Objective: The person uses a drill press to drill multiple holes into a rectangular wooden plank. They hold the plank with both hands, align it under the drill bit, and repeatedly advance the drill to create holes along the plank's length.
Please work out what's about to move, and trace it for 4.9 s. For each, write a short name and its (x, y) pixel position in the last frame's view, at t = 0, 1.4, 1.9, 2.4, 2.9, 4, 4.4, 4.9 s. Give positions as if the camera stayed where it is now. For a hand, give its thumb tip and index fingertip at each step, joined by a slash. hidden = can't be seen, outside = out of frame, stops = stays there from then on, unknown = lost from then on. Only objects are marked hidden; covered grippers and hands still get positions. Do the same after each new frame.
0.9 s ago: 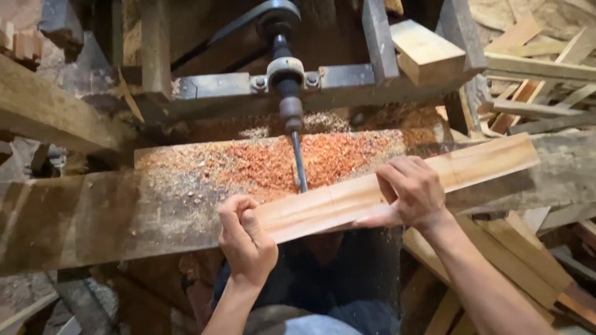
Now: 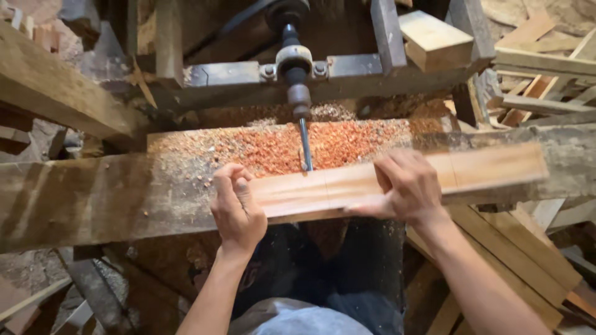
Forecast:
long pale wooden plank with two slots: (393, 183) (413, 188) (383, 168) (409, 188) (386, 174) (411, 177) (395, 178) (418, 177)
left hand: (241, 176)/(242, 167) (267, 162)/(268, 153) (238, 195)/(237, 185) (265, 164)/(265, 152) (236, 184)/(235, 174) (248, 169)/(249, 160) (242, 177)/(240, 164) (274, 167)/(270, 148)
right hand: (346, 207)/(383, 176) (365, 211)/(402, 183) (349, 199)/(377, 175) (363, 213)/(398, 185) (342, 204)/(371, 167) (351, 209)/(383, 171) (342, 209)/(382, 180) (368, 199)/(400, 167)

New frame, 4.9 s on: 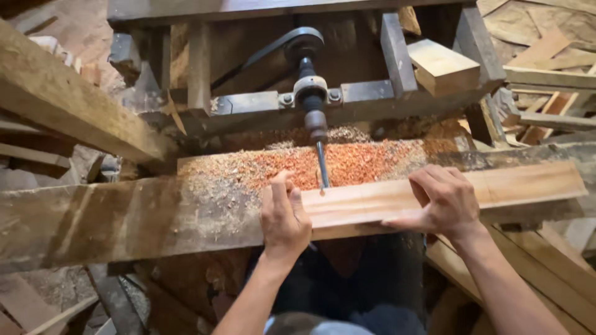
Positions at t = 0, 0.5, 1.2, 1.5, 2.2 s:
long pale wooden plank with two slots: (434, 196) (426, 222) (425, 228) (408, 226) (290, 225)
left hand: (293, 189)/(289, 171) (287, 241)/(276, 224) (281, 251)/(269, 237) (245, 220)/(248, 221) (125, 227)/(119, 221)
right hand: (385, 219)/(416, 187) (370, 241)/(410, 214) (371, 245)/(415, 225) (373, 248)/(409, 219) (383, 221)/(420, 197)

